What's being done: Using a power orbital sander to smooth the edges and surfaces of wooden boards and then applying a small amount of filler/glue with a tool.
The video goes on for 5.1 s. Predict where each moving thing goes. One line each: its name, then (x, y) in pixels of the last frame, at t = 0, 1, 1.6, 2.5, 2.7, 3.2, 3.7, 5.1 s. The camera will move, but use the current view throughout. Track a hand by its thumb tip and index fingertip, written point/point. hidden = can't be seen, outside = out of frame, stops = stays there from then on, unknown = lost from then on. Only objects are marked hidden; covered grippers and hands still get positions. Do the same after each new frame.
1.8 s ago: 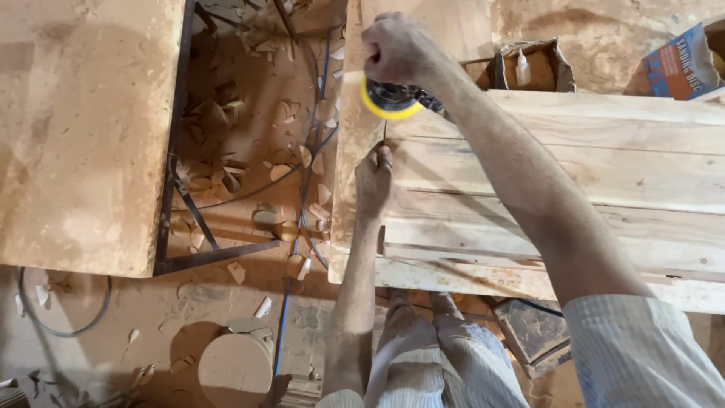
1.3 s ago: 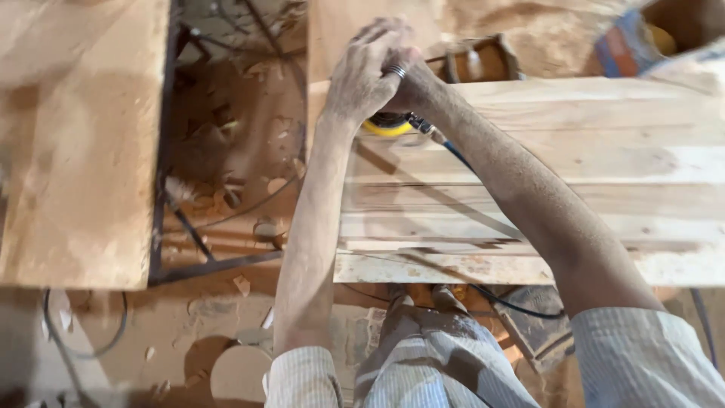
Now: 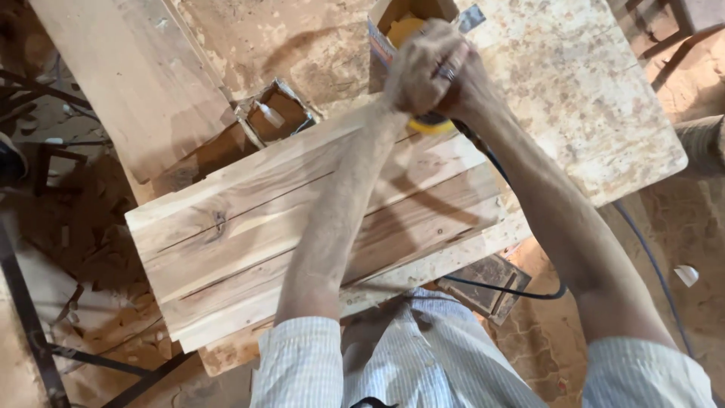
black orbital sander with yellow pad: (432, 107) (325, 146) (257, 165) (181, 214) (176, 238) (175, 228) (208, 206) (331, 172)
left hand: (461, 51)/(466, 51) (321, 99)/(335, 94) (245, 125)/(264, 119) (108, 196)/(137, 183) (98, 234)/(124, 214) (111, 216)/(142, 196) (160, 192)/(192, 173) (320, 136)/(339, 122)
right hand: (419, 85)/(426, 66) (308, 131)/(307, 111) (235, 155)/(230, 132) (177, 198)/(166, 186) (176, 219)/(167, 211) (175, 222)/(167, 207) (207, 199)/(206, 187) (323, 146)/(327, 140)

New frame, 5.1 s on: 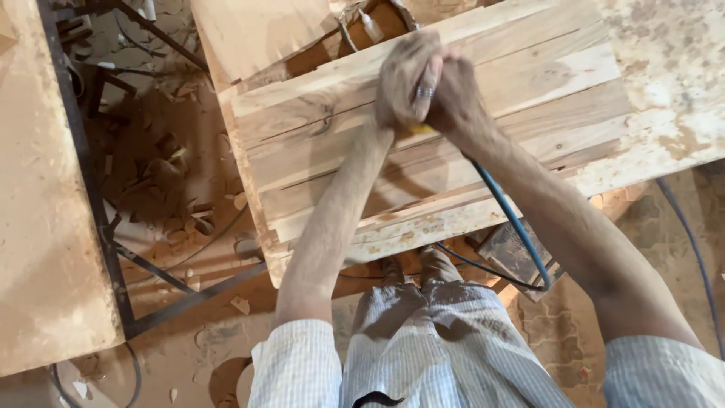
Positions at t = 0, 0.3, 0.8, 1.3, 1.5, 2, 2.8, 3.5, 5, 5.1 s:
black orbital sander with yellow pad: (420, 108) (438, 81) (469, 76) (508, 63) (519, 70) (547, 51) (571, 154) (547, 82) (443, 102) (421, 106)
left hand: (434, 57)/(446, 52) (456, 33)/(467, 35) (492, 24)/(501, 28) (543, 7)/(548, 12) (558, 8)/(563, 12) outside (619, 114)/(620, 113) (274, 166)/(231, 154) (298, 151)/(248, 139) (297, 151)/(247, 138)
right hand: (409, 86)/(416, 79) (424, 75)/(433, 65) (453, 71)/(460, 63) (491, 55)/(498, 47) (503, 57)/(510, 49) (524, 34)/(532, 29) (547, 142)/(550, 139) (541, 63)/(549, 59) (436, 69)/(450, 70) (412, 75)/(424, 76)

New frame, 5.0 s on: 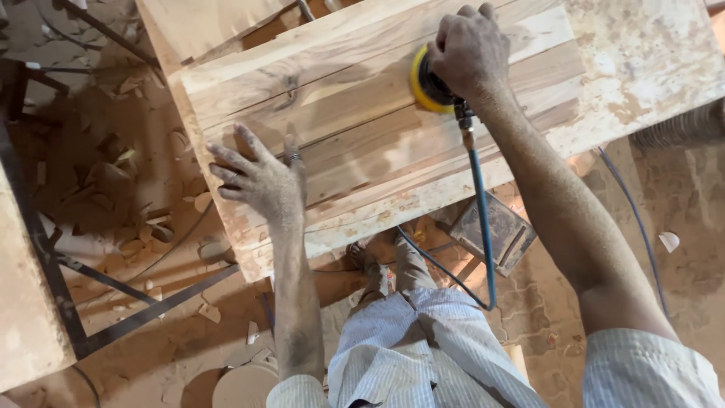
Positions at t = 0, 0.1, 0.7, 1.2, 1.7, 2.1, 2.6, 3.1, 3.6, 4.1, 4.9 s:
black orbital sander with yellow pad: (439, 77) (418, 82) (461, 81) (568, 63) (456, 90) (410, 132) (564, 63) (462, 88) (362, 109) (263, 145) (315, 146)
left hand: (289, 138)/(234, 127) (288, 137)/(233, 125) (291, 136)/(245, 126) (293, 140)/(248, 127) (295, 141)/(250, 127) (299, 140)/(253, 128) (297, 144)/(254, 129) (296, 135)/(249, 121) (280, 166)/(244, 150) (270, 207)/(258, 192) (305, 194)/(239, 188)
right hand: (432, 43)/(445, 43) (409, 49)/(420, 50) (465, 39)/(474, 47) (590, 21)/(592, 29) (452, 58)/(463, 61) (401, 108)/(409, 109) (582, 21)/(584, 25) (459, 60)/(468, 57) (347, 85)/(353, 80) (242, 128)/(244, 124) (301, 136)/(306, 130)

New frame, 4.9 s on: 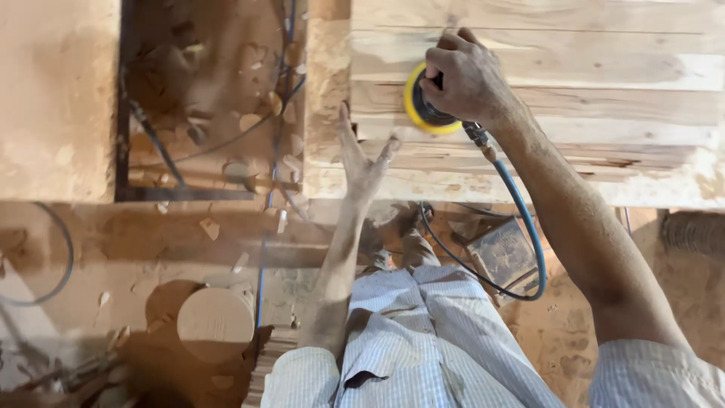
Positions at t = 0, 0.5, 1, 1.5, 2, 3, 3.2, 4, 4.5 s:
black orbital sander with yellow pad: (436, 99) (603, 115) (457, 114) (369, 118) (352, 93) (564, 124) (632, 125) (637, 98) (658, 96)
left hand: (399, 140)/(340, 106) (391, 139)/(343, 105) (378, 141)/(344, 107) (359, 140)/(353, 117) (352, 136)/(354, 118) (459, 66)/(464, 49) (447, 22)/(451, 5) (478, 1)/outside outside
right hand: (427, 82)/(437, 78) (608, 95)/(620, 95) (450, 107)/(459, 99) (357, 104)/(359, 97) (336, 67)/(340, 59) (563, 103)/(574, 99) (642, 100)/(651, 102) (619, 98)/(635, 92) (642, 91)/(671, 81)

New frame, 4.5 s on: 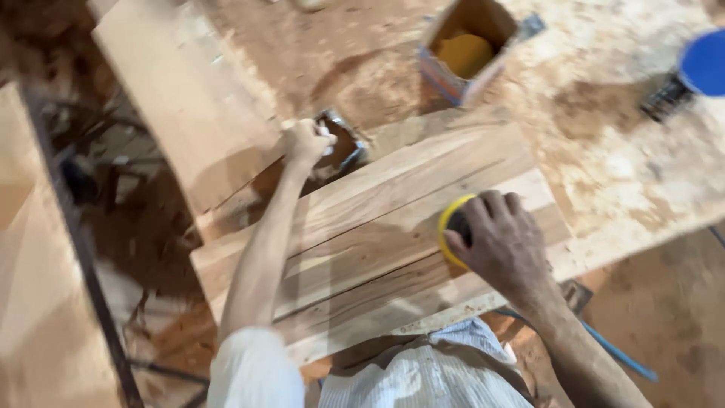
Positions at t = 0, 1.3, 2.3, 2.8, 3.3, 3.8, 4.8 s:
black orbital sander with yellow pad: (468, 231) (489, 235) (492, 238) (527, 229) (541, 175) (536, 166) (577, 274)
small white glue bottle: (324, 139) (500, 141) (502, 145) (464, 140) (460, 134) (463, 137) (445, 189)
left hand: (332, 135)/(320, 134) (505, 151)/(498, 143) (509, 146)/(499, 142) (474, 138)/(467, 133) (469, 132)/(463, 130) (470, 138)/(466, 132) (456, 184)/(442, 179)
right hand: (450, 234)/(473, 209) (478, 262)/(509, 216) (480, 262)/(508, 218) (515, 243)/(533, 207) (541, 176)/(560, 151) (534, 177)/(552, 149) (570, 296)/(616, 248)

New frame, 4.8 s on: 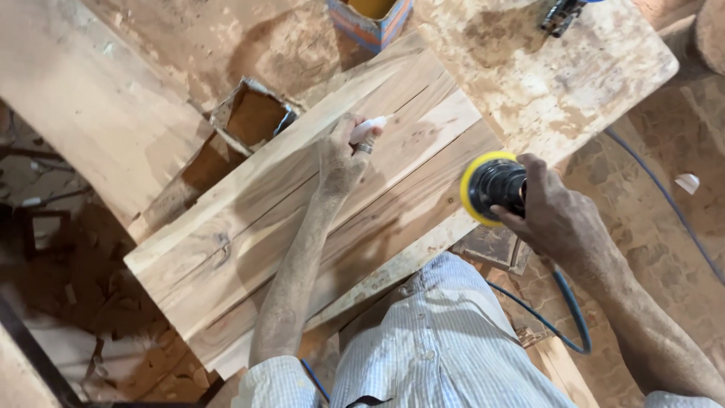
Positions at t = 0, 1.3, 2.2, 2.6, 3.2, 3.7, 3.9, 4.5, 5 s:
black orbital sander with yellow pad: (497, 189) (394, 216) (258, 259) (253, 259) (277, 259) (314, 236) (312, 238) (263, 259) (262, 256)
small white glue bottle: (367, 129) (244, 266) (199, 286) (204, 280) (207, 283) (232, 267) (232, 267) (209, 276) (201, 283)
left hand: (380, 126)/(367, 125) (251, 260)/(241, 264) (196, 283)/(204, 279) (200, 277)/(206, 275) (206, 275)/(209, 276) (238, 262)/(232, 265) (236, 262)/(229, 264) (210, 272)/(211, 274) (202, 282)/(205, 279)
right hand: (495, 210)/(525, 158) (399, 223)/(405, 175) (265, 273)/(245, 242) (261, 272)/(241, 243) (283, 273)/(265, 239) (320, 249)/(306, 209) (317, 250)/(303, 212) (267, 271)/(246, 242) (267, 264)/(244, 236)

